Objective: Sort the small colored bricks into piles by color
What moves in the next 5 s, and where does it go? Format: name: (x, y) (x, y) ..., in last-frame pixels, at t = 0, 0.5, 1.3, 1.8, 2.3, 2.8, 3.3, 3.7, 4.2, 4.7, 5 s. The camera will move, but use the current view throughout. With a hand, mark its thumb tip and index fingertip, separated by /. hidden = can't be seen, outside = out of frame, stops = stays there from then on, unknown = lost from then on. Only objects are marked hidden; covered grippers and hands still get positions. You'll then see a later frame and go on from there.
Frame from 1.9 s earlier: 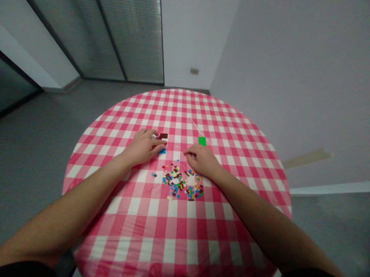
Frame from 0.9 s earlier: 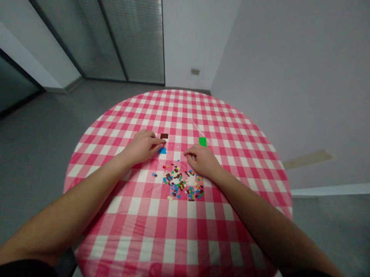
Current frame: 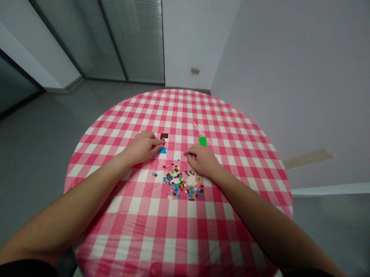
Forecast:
small brown brick: hidden hidden hidden hidden hidden hidden (172, 170) (172, 162) (172, 160) (162, 145) (160, 141)
left hand: (163, 145)/(165, 143) (163, 145)/(164, 143) (162, 145)/(164, 143) (162, 145)/(164, 143) (170, 156)/(172, 159) (167, 174)/(170, 178) (172, 172)/(173, 176) (170, 161)/(173, 162) (169, 161)/(175, 160) (165, 148)/(162, 147) (161, 144)/(159, 143)
right hand: (188, 155)/(183, 156) (188, 155)/(183, 156) (188, 155)/(183, 156) (188, 155)/(183, 156) (188, 156)/(183, 156) (185, 162)/(179, 163) stops

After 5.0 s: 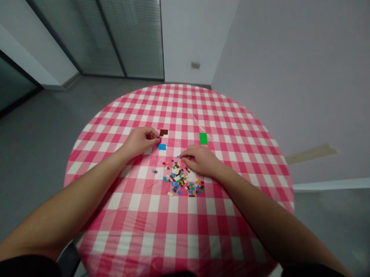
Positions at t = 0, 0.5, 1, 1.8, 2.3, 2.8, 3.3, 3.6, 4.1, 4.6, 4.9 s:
small brown brick: hidden hidden hidden hidden (181, 181) (181, 169) (182, 148) (184, 147) (174, 145) (169, 139) (168, 138)
left hand: (161, 140)/(159, 140) (159, 140)/(160, 140) (159, 140)/(164, 139) (157, 141)/(162, 141) (157, 144)/(164, 145) (158, 144)/(165, 145) (161, 145)/(168, 147) (177, 155)/(183, 148) (170, 148)/(175, 145) (165, 143)/(169, 138) (161, 136)/(163, 130)
right hand: (184, 159)/(179, 159) (184, 159)/(179, 159) (184, 159)/(179, 159) (191, 159)/(186, 161) (188, 180)/(182, 185) (185, 170)/(180, 172) (185, 150)/(182, 152) (190, 148)/(184, 149) (189, 149)/(183, 150) stops

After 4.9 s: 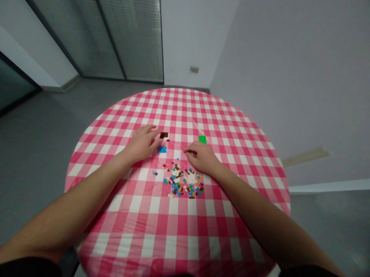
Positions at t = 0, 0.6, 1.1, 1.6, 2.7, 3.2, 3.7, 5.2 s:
small brown brick: (176, 164) (176, 164) (176, 164) (176, 164) (176, 164) (174, 163) (172, 162) (169, 140)
right hand: (188, 153)/(183, 153) (184, 153)/(180, 153) (172, 144)/(168, 141) (169, 144)/(166, 141) (169, 145)/(165, 143) (182, 162)/(177, 165) (172, 161)/(172, 164) (170, 140)/(168, 142)

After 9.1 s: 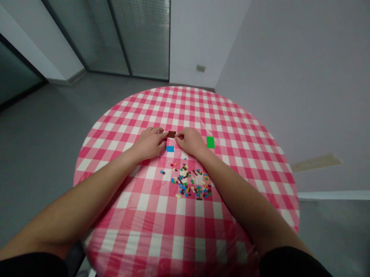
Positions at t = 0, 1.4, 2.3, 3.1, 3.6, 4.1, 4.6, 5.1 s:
small blue brick: (185, 159) (185, 159) (185, 159) (185, 159) (185, 159) (184, 158) (181, 154) (179, 151)
left hand: (165, 141)/(169, 136) (168, 139)/(169, 134) (168, 139)/(169, 135) (168, 139)/(169, 134) (168, 139)/(169, 135) (165, 140)/(166, 142) (164, 145)/(168, 147) (179, 151)/(177, 157)
right hand: (177, 137)/(176, 139) (177, 135)/(175, 135) (178, 135)/(176, 137) (183, 131)/(179, 129) (187, 158)/(184, 159) (186, 157)/(183, 158) (182, 155)/(181, 158) (181, 151)/(179, 154)

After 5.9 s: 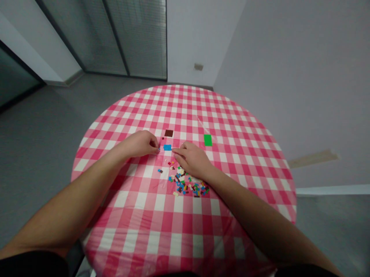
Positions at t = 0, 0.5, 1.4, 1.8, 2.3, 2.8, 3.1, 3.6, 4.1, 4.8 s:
small green brick: hidden hidden hidden hidden hidden (182, 166) (182, 166) (182, 166) (210, 146) (207, 151)
left hand: (157, 150)/(156, 153) (165, 150)/(166, 145) (165, 148)/(166, 148) (165, 148)/(166, 147) (165, 149)/(166, 147) (153, 151)/(156, 154) (155, 152)/(156, 156) (155, 156)/(156, 159) stops
right hand: (175, 154)/(172, 154) (174, 154)/(172, 153) (173, 155)/(170, 147) (174, 154)/(171, 149) (174, 154)/(172, 150) (190, 150)/(185, 150) (190, 159)/(186, 159) (185, 165)/(181, 166) (213, 148)/(209, 147) (212, 157)/(206, 154)

